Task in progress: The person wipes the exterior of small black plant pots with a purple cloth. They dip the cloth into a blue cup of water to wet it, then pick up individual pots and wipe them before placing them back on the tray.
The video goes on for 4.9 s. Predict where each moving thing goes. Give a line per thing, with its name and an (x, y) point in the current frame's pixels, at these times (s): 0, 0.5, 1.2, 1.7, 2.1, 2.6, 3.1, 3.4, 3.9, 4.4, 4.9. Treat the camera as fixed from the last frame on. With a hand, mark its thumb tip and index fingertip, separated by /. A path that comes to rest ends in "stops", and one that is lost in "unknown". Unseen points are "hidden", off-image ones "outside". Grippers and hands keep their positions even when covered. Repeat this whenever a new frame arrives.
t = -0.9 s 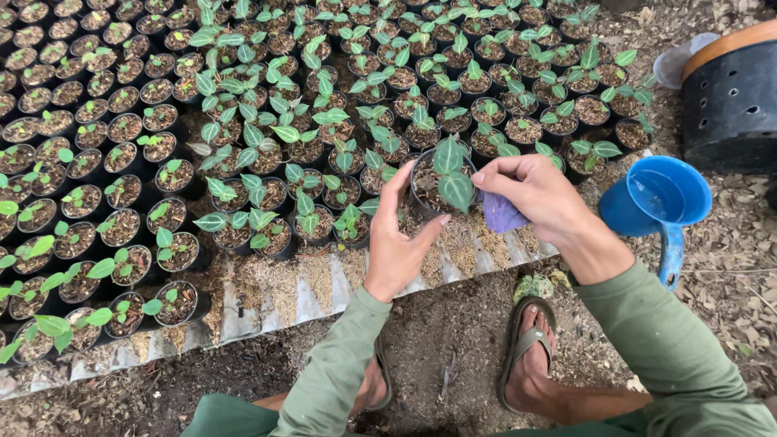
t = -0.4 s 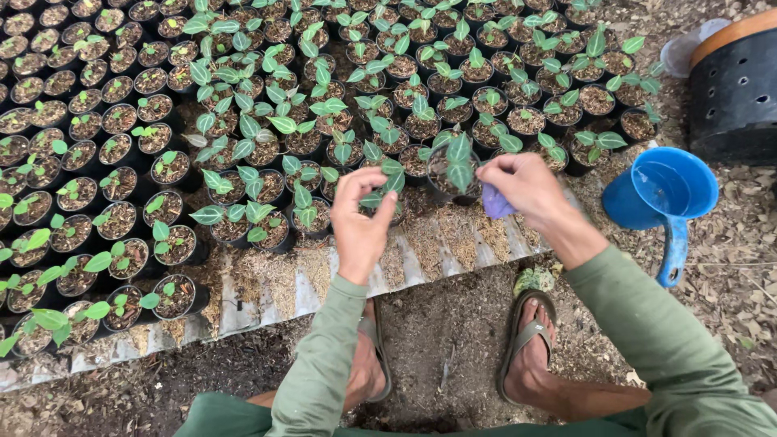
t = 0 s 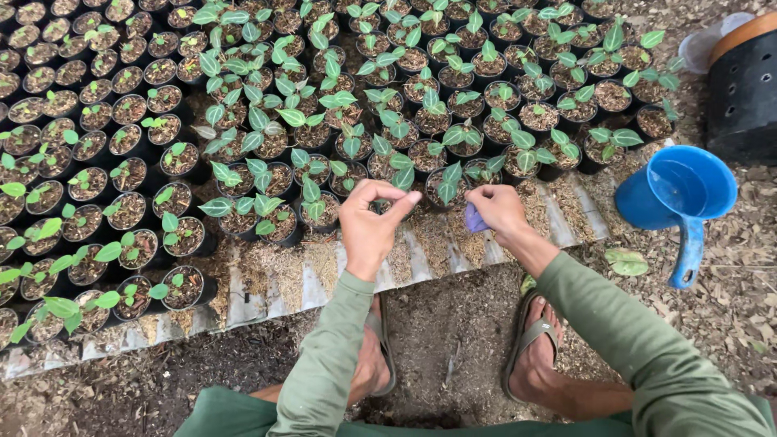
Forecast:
purple cloth: (476, 218) (470, 222) (479, 184) (477, 160) (462, 211) (433, 244) (430, 239) (437, 245) (459, 212) (498, 196) (515, 219)
small black pot with seedling: (396, 201) (396, 201) (396, 201) (396, 201) (396, 201) (396, 201) (398, 203) (402, 208) (418, 175) (443, 157) (456, 177)
left hand: (414, 198)/(402, 200) (407, 211)/(403, 211) (364, 327)/(379, 328) (322, 321)/(330, 312) (347, 324)/(364, 323) (328, 334)/(359, 333) (302, 341)/(334, 330) (275, 342)/(315, 326) (277, 308)/(311, 297) (439, 192)/(414, 116) (459, 216)/(442, 143)
right hand: (468, 194)/(464, 202) (459, 196)/(459, 211) (449, 161)/(454, 175) (447, 139)/(448, 142) (432, 195)/(445, 212) (419, 220)/(414, 230) (424, 215)/(420, 223) (428, 223)/(425, 230) (447, 182)/(442, 195) (482, 157)/(475, 171) (492, 179)/(478, 190)

